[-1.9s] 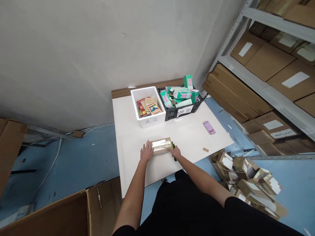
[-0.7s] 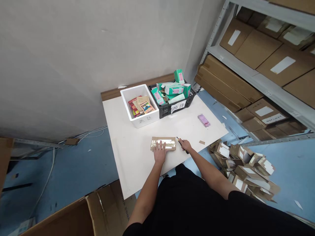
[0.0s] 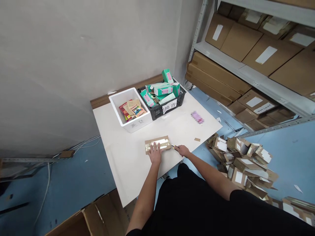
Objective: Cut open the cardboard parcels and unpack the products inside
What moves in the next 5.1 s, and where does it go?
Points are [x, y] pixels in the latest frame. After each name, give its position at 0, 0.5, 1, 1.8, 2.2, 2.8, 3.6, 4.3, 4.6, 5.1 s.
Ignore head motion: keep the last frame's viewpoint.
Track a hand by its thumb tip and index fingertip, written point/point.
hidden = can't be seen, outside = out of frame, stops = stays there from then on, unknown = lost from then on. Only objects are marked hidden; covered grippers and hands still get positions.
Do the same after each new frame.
small taped cardboard parcel: [157, 145] [165, 148] [167, 148] [167, 148] [167, 148] [169, 146] [168, 142] [164, 144] [158, 146] [154, 146]
yellow and black utility knife: [176, 148] [186, 133] stops
green and white product box: hidden hidden hidden hidden hidden hidden hidden [166, 151] [166, 151] [160, 151]
left hand: [162, 150]/[159, 144] [165, 149]/[159, 143] [168, 148]/[161, 149] [163, 151]/[165, 154] [161, 152]/[162, 155] [169, 154]/[170, 151] [176, 154]/[175, 154] [167, 158]/[167, 157] [160, 159]/[160, 159] [155, 161]/[155, 161]
right hand: [173, 147]/[178, 153] [187, 130]/[189, 129] [169, 144]/[170, 136] [168, 147]/[167, 135] [172, 143]/[169, 135] [175, 143]/[170, 140] [172, 136]/[166, 130] [163, 140]/[160, 140] [159, 147]/[152, 141] [158, 155]/[148, 147]

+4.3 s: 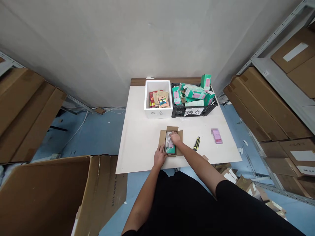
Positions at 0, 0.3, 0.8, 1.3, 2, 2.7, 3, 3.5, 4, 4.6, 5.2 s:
small taped cardboard parcel: [170, 142] [162, 140] [156, 139] [151, 139] [149, 137] [137, 135] [133, 137] [136, 137] stops
green and white product box: [171, 149] [171, 149] [163, 145] [159, 136] [155, 136] [168, 134] [169, 138] [171, 139] [169, 138] stops
pink tumbler with silver lid: hidden hidden hidden hidden hidden hidden hidden hidden hidden [168, 137] [174, 126]
left hand: [167, 156]/[167, 155] [160, 153]/[160, 153] [155, 152]/[155, 152] [151, 153]/[152, 153] [150, 150]/[151, 151] [138, 147]/[138, 146] [135, 145]/[136, 141] [166, 143]/[169, 132] [165, 132]/[163, 128] [165, 142]/[167, 133] [167, 145]/[166, 132]
right hand: [171, 138]/[168, 136] [165, 142]/[161, 134] [160, 149]/[156, 137] [159, 134]/[159, 126] [152, 141]/[153, 132] [168, 135]/[169, 129] [167, 145]/[168, 132] [171, 143]/[169, 134] [171, 140]/[172, 132] [168, 142]/[169, 137] [175, 125]/[177, 118]

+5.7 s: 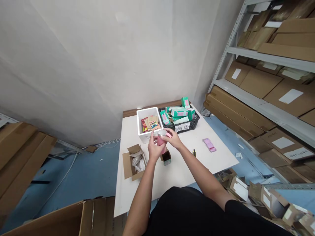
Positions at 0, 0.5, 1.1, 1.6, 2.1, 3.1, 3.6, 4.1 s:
pink tumbler with silver lid: [161, 140] [161, 140] [163, 138] [162, 139] [165, 138] [164, 147] [166, 152] [167, 156]
left hand: [166, 141]/[152, 129] [164, 138]/[151, 125] [164, 134]/[157, 125] [163, 132]/[153, 123] [166, 134]/[155, 123] [168, 140]/[163, 133] [169, 152]/[165, 143] [168, 159]/[168, 151]
right hand: [162, 138]/[163, 130] [160, 149]/[166, 130] [162, 147]/[169, 129] [163, 148]/[168, 129] [163, 149]/[170, 130] [166, 157]/[167, 141] [171, 157]/[170, 155] [170, 156]/[170, 160]

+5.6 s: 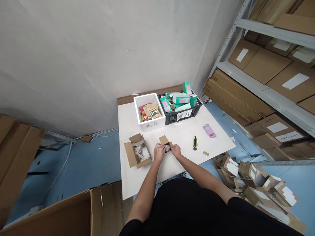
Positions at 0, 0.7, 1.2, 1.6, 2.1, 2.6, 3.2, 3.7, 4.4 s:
green and white product box: [166, 147] [166, 146] [164, 146] [165, 146] [165, 145] [165, 147] [166, 147] [167, 140] [182, 101]
left hand: [165, 147]/[167, 148] [162, 144]/[160, 143] [162, 145]/[162, 144] [164, 145]/[163, 144] [163, 145]/[163, 142] [163, 152]/[165, 146] [163, 153]/[164, 147] [164, 142]/[164, 137] [174, 107]/[173, 109]
right hand: [169, 145]/[170, 148] [170, 147]/[171, 149] [168, 149]/[168, 145] [167, 149]/[166, 145] [166, 150]/[165, 145] [169, 151]/[167, 146] [169, 151]/[168, 146] [175, 144]/[175, 141] [187, 103]/[188, 102]

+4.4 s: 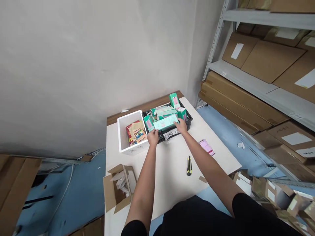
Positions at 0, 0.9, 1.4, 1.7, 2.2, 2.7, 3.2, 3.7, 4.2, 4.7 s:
small taped cardboard parcel: [121, 187] [121, 187] [120, 189] [123, 187] [138, 176] [204, 169] outside outside hidden hidden
left hand: [157, 130]/[157, 131] [158, 135]/[154, 127] [127, 185]/[124, 175] [122, 205]/[121, 194] [132, 199]/[134, 195] [196, 196]/[197, 193] outside outside [293, 232]/[302, 226] [201, 233]/[204, 219]
right hand: [174, 122]/[175, 120] [172, 128]/[173, 120] [138, 164]/[133, 156] [121, 200]/[115, 198] [146, 192]/[144, 189] [210, 201]/[209, 198] outside outside outside [226, 223]/[223, 208]

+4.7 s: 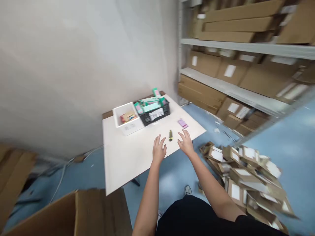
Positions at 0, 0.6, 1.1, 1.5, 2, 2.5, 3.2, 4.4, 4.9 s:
cardboard parcel with white label and yellowish tape: hidden outside outside outside outside outside outside [142, 141] [144, 141]
left hand: [164, 145]/[166, 138] outside outside outside outside outside outside [139, 150]/[137, 145] [145, 145]/[141, 138]
right hand: [179, 140]/[177, 133] [68, 223]/[55, 220] outside outside outside outside outside [152, 144]/[150, 142] [149, 147]/[149, 142]

